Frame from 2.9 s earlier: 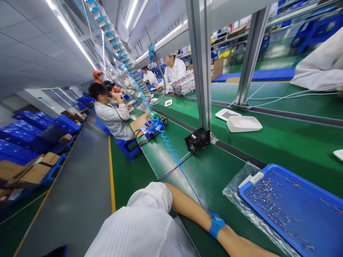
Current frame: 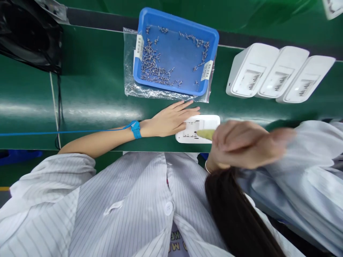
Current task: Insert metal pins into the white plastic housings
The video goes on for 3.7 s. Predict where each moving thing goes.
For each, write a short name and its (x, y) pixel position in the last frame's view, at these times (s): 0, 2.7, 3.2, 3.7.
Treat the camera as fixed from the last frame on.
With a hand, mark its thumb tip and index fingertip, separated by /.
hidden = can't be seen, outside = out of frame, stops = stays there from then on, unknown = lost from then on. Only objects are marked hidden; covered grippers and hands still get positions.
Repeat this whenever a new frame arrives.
white plastic housing: (197, 129) outside outside outside
left hand: (187, 125)/(199, 112) outside outside (161, 0)/outside

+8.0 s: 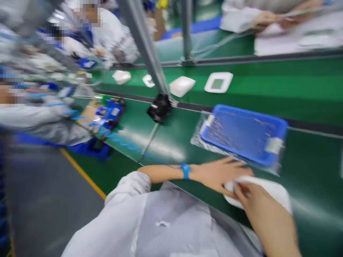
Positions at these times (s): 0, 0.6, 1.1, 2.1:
white plastic housing: (260, 194) (257, 192) (258, 193) (248, 192)
left hand: (236, 195)/(250, 173) (243, 201)/(255, 173) (241, 199)/(254, 173) (237, 181)/(251, 173)
right hand: (236, 186)/(235, 191) (237, 182)/(239, 186) (239, 184)/(238, 186) (327, 189)/(255, 173)

